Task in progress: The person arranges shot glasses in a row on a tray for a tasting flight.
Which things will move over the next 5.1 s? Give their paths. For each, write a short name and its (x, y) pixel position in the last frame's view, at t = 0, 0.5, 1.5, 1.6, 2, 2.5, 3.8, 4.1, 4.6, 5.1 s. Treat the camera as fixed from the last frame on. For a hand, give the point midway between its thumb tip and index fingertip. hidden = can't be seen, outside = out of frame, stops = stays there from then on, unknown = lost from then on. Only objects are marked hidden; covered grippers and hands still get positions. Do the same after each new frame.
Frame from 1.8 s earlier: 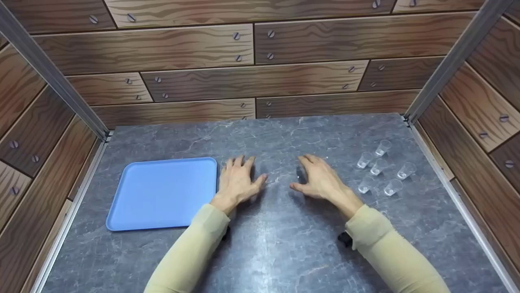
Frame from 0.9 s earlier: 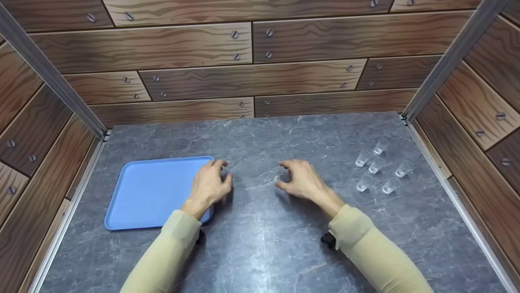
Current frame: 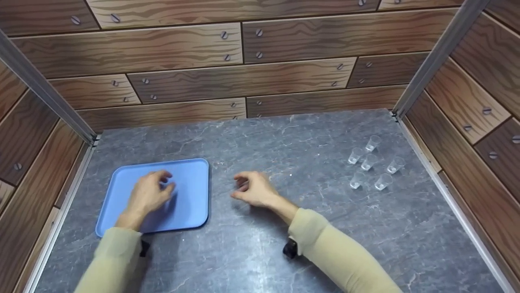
blue plastic tray: (155, 197) (155, 197) (155, 197) (155, 197) (155, 197) (166, 194) (234, 185) (251, 184) (267, 183) (269, 183)
left hand: (183, 183) (139, 188) (120, 197) (120, 197) (120, 197) (130, 194) (195, 186) (212, 184) (227, 184) (229, 186)
right hand: (241, 190) (218, 191) (215, 191) (215, 190) (216, 191) (226, 186) (290, 177) (305, 176) (319, 175) (321, 175)

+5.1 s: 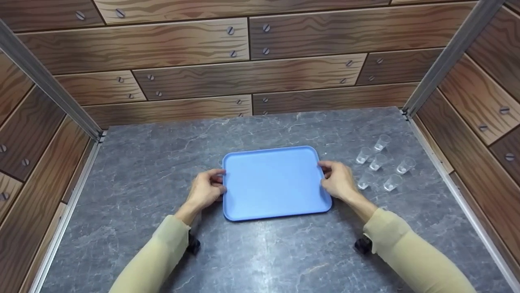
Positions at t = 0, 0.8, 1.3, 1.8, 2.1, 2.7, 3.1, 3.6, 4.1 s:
clear shot glass: (365, 181) (365, 181) (365, 181) (365, 181) (364, 179) (350, 180) (332, 176) (296, 169) (268, 165)
right hand: (328, 174) (343, 176) (363, 180) (369, 181) (368, 180) (354, 179) (334, 176) (299, 170) (271, 166)

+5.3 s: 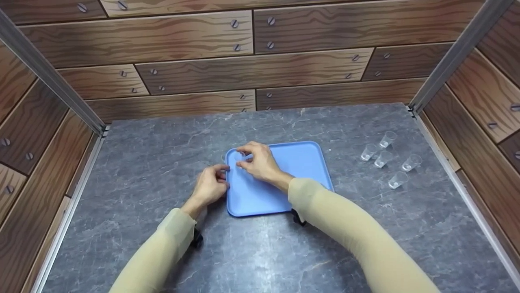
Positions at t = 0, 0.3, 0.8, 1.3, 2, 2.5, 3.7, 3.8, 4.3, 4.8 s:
clear shot glass: (396, 181) (396, 181) (396, 181) (396, 181) (396, 181) (396, 181) (393, 179) (391, 179) (370, 173) (343, 161)
right hand: (245, 161) (247, 160) (261, 168) (289, 178) (360, 174) (395, 179) (398, 179) (396, 179) (374, 172) (348, 162)

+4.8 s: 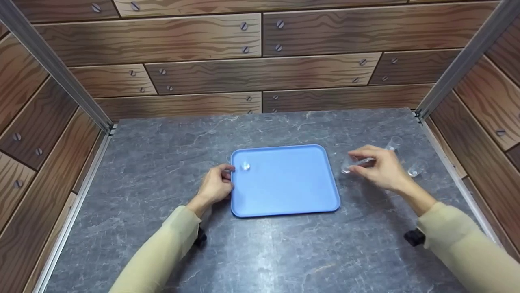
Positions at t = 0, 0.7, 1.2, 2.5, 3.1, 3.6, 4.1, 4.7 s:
clear shot glass: (349, 165) (305, 162) (273, 156) (258, 163) stops
right hand: (353, 165) (311, 161) (277, 156) (266, 162) (292, 162) (325, 165) (373, 166) (418, 168)

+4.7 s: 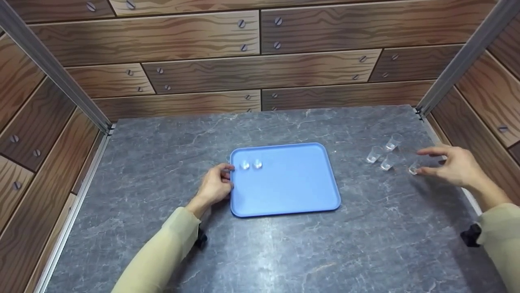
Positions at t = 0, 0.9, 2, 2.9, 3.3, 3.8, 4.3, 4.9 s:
clear shot glass: (417, 167) (418, 166) (387, 148) (313, 146) (288, 154) (273, 159) stops
right hand: (419, 165) (421, 166) (391, 148) (316, 148) (291, 155) (277, 159) (275, 161) (290, 160)

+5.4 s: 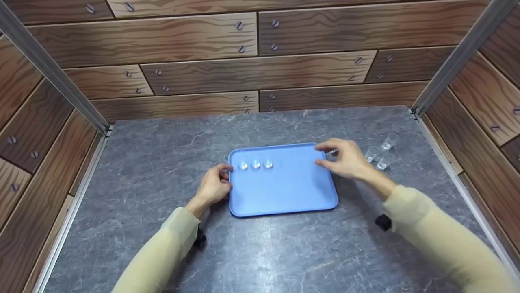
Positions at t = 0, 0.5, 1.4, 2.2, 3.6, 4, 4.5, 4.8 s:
clear shot glass: (383, 162) (383, 162) (383, 162) (382, 163) (310, 156) (289, 158) (282, 160) (281, 160)
right hand: (322, 159) (366, 157) (390, 161) (387, 160) (314, 154) (294, 157) (287, 159) (286, 159)

